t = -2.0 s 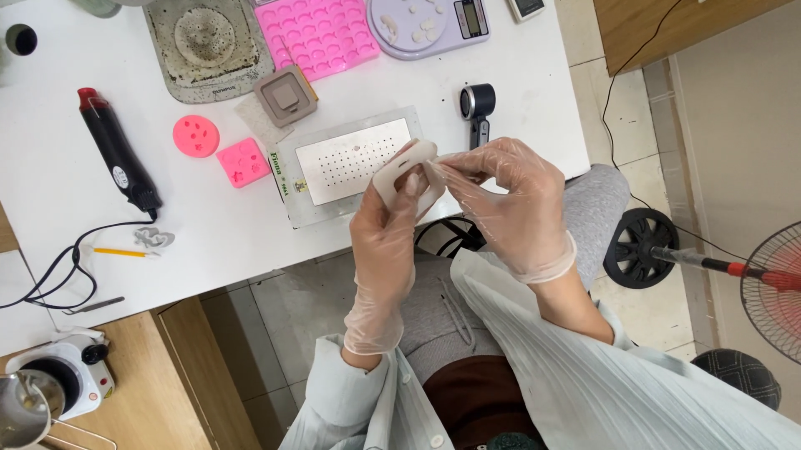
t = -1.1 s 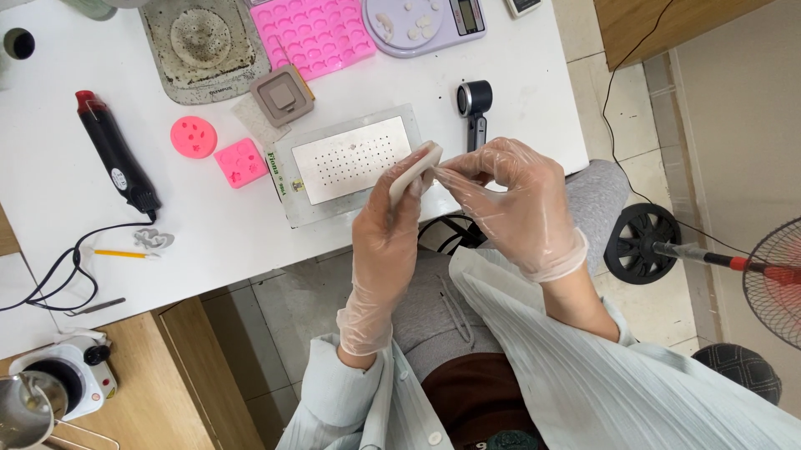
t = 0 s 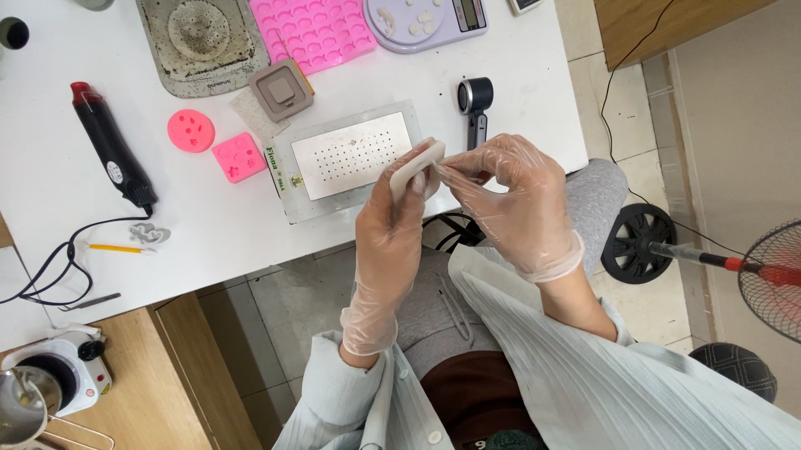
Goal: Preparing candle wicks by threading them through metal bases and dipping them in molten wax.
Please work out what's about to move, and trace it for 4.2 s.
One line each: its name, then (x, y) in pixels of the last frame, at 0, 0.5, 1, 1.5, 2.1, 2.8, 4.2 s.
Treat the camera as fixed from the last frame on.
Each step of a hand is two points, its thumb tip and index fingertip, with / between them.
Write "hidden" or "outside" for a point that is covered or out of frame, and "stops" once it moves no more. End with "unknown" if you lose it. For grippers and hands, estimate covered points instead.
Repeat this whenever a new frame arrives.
white square wax frame: (417, 170) (420, 172) (422, 171) (376, 163) (370, 159) (371, 153) (371, 153)
short white candle wick: (436, 165) (435, 171) (437, 168) (449, 180) (472, 181) (446, 182) (406, 199)
left hand: (419, 180)/(423, 146) (416, 190)/(425, 150) (419, 187)/(425, 149) (371, 155)/(359, 128) (361, 154)/(342, 127) (437, 186)/(441, 180) (390, 177)/(390, 189)
right hand: (445, 179)/(449, 161) (446, 182)/(452, 165) (446, 180)/(453, 163) (453, 190)/(470, 178) (482, 183)/(486, 187) (453, 185)/(448, 197) (419, 215)/(423, 205)

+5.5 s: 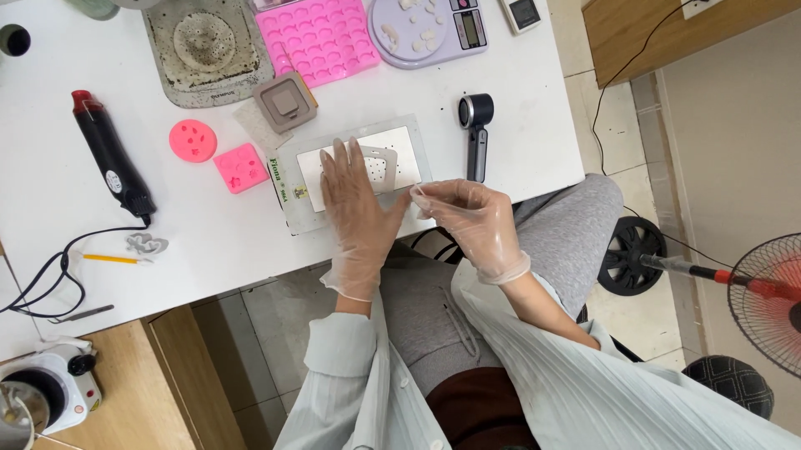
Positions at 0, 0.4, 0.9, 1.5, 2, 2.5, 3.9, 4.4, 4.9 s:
white square wax frame: (377, 169) (377, 169) (377, 169) (377, 169) (377, 169) (377, 169) (377, 169) (372, 169) (408, 194)
short white candle wick: (414, 189) (432, 182) (442, 187) (490, 218) (475, 219) (461, 221) (456, 203) (470, 183) (441, 187)
left hand: (408, 188)/(353, 141) (416, 185)/(424, 171) (438, 196)/(437, 181) (494, 229)/(487, 204) (510, 242)/(499, 232) (457, 210)/(460, 214) (423, 188)/(419, 173) (402, 193)/(390, 140) (367, 174)/(413, 162)
right hand: (424, 203)/(421, 187) (444, 189)/(437, 187) (451, 198)/(447, 195) (478, 235)/(490, 219) (490, 248)/(504, 233) (460, 232)/(467, 218) (469, 214)/(469, 201) (484, 199)/(483, 185) (457, 200)/(457, 183)

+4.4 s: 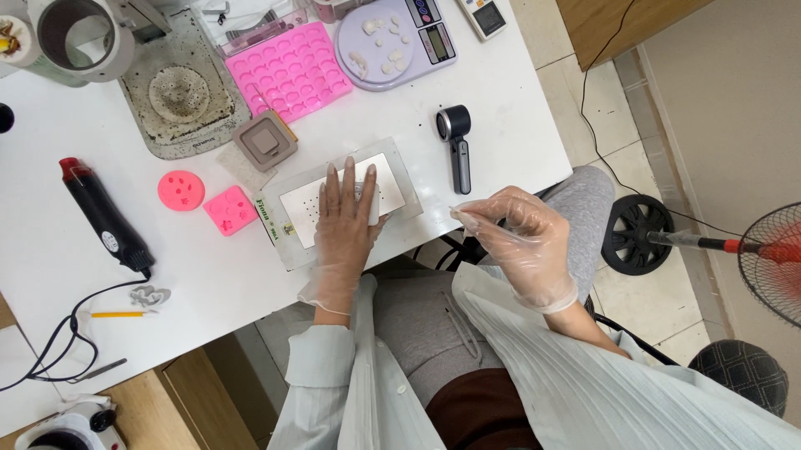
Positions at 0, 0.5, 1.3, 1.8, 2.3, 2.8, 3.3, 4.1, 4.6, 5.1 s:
white square wax frame: (358, 198) (390, 229) (406, 235) (409, 233) (414, 229) (415, 229) (417, 229) (407, 228) (353, 197) (366, 206)
short white candle wick: (452, 210) (422, 220) (426, 222) (427, 221) (430, 217) (431, 218) (432, 218) (425, 214) (456, 193) (469, 189)
left hand: (391, 217)/(372, 168) (345, 218)/(393, 195) (359, 235)/(415, 204) (367, 228)/(421, 205) (374, 226)/(427, 204) (377, 227)/(427, 204) (381, 226)/(429, 205) (367, 224)/(415, 196) (360, 188)/(341, 166) (385, 208)/(361, 178)
right hand: (467, 225)/(464, 211) (439, 231)/(437, 215) (438, 235)/(441, 222) (442, 235)/(441, 221) (439, 232)/(439, 216) (441, 231)/(443, 221) (441, 229)/(444, 217) (438, 226)/(436, 213) (473, 194)/(451, 216) (485, 202)/(467, 210)

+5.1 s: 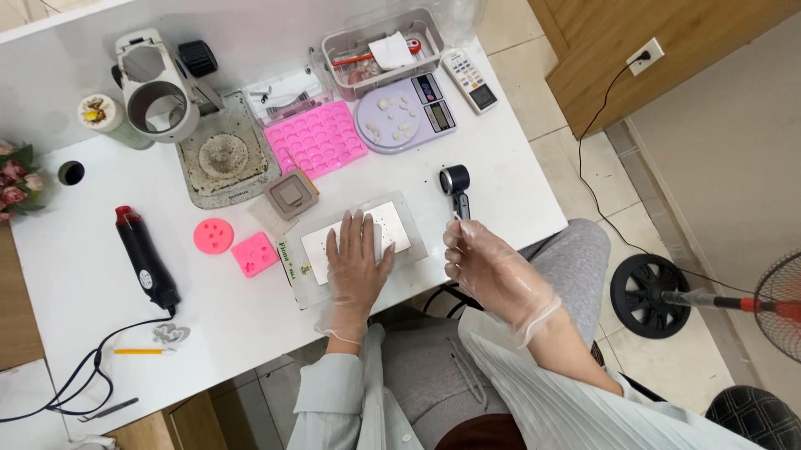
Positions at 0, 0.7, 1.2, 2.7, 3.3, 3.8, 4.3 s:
white square wax frame: (370, 240) (353, 244) stops
short white candle wick: (457, 219) (436, 262) (439, 278) (435, 282) (418, 282) (396, 273) (313, 290)
left hand: (389, 244)/(367, 218) (440, 274)/(447, 280) (434, 288)/(444, 304) (427, 301)/(420, 292) (408, 295)/(395, 287) (390, 297)/(379, 298) (333, 320)/(325, 321)
right hand: (471, 228)/(456, 237) (450, 254)/(436, 258) (450, 257)/(442, 255) (450, 270)/(445, 261) (436, 265)/(435, 261) (409, 247)/(421, 246) (356, 255)/(339, 256)

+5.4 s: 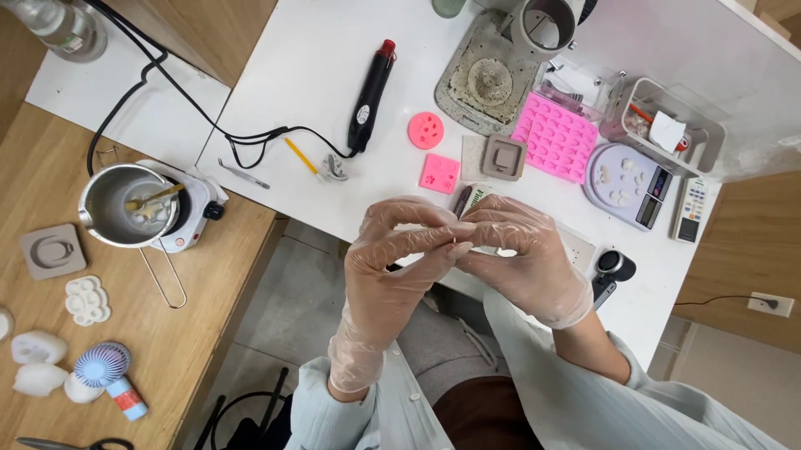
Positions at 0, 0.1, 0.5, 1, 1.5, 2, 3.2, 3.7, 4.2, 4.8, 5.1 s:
short white candle wick: (454, 239) (456, 241) (478, 267) (419, 297) (230, 295) (154, 306) (172, 306) (163, 300) (164, 303) (156, 297) (165, 292)
left hand: (461, 251)/(459, 225) (467, 257)/(468, 232) (491, 281)/(484, 268) (404, 296)/(391, 285) (216, 292)/(206, 288) (134, 305)/(132, 297) (151, 306)/(148, 307) (130, 304)/(137, 293) (141, 302)/(137, 300) (122, 299)/(134, 288) (135, 294)/(141, 288)
right hand: (455, 260)/(452, 232) (455, 264)/(452, 236) (482, 275)/(475, 273) (425, 308)/(413, 257) (250, 304)/(246, 279) (192, 316)/(180, 301) (196, 316)/(180, 300) (192, 312)/(175, 297) (193, 311)/(178, 292) (187, 305)/(174, 291) (195, 296)/(189, 283)

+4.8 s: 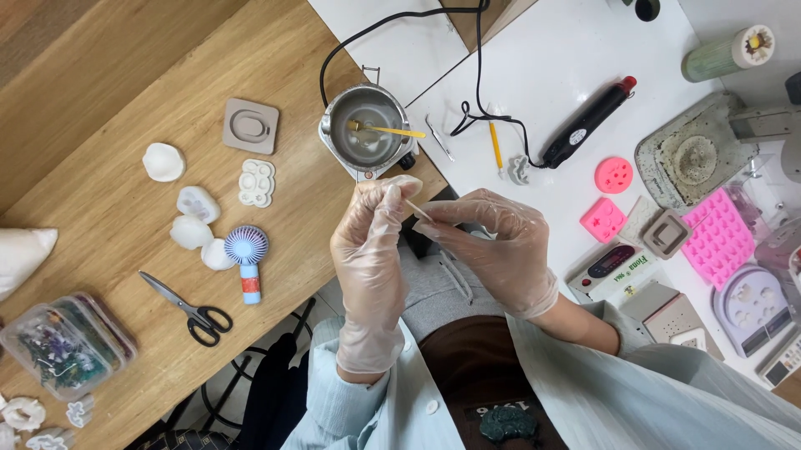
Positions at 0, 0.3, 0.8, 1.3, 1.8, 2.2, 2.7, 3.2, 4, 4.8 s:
short white candle wick: (418, 210) (421, 208) (409, 203) (436, 191) (435, 204) (434, 207) (440, 191) (438, 198) (422, 191) (380, 141)
left hand: (397, 196)/(409, 192) (400, 196)/(407, 194) (384, 191)/(389, 195) (382, 195)/(397, 183) (419, 201)/(425, 188) (417, 200)/(424, 196) (379, 184)/(396, 174) (417, 194)/(424, 182) (392, 180)/(402, 167) (243, 243)/(246, 228)
right hand: (432, 230)/(431, 212) (440, 226)/(439, 212) (441, 220)/(446, 207) (468, 206)/(455, 211) (466, 214)/(455, 225) (468, 217)/(453, 227) (467, 209)/(459, 210) (462, 216)/(468, 208) (447, 214)/(460, 209) (403, 125)/(407, 128)

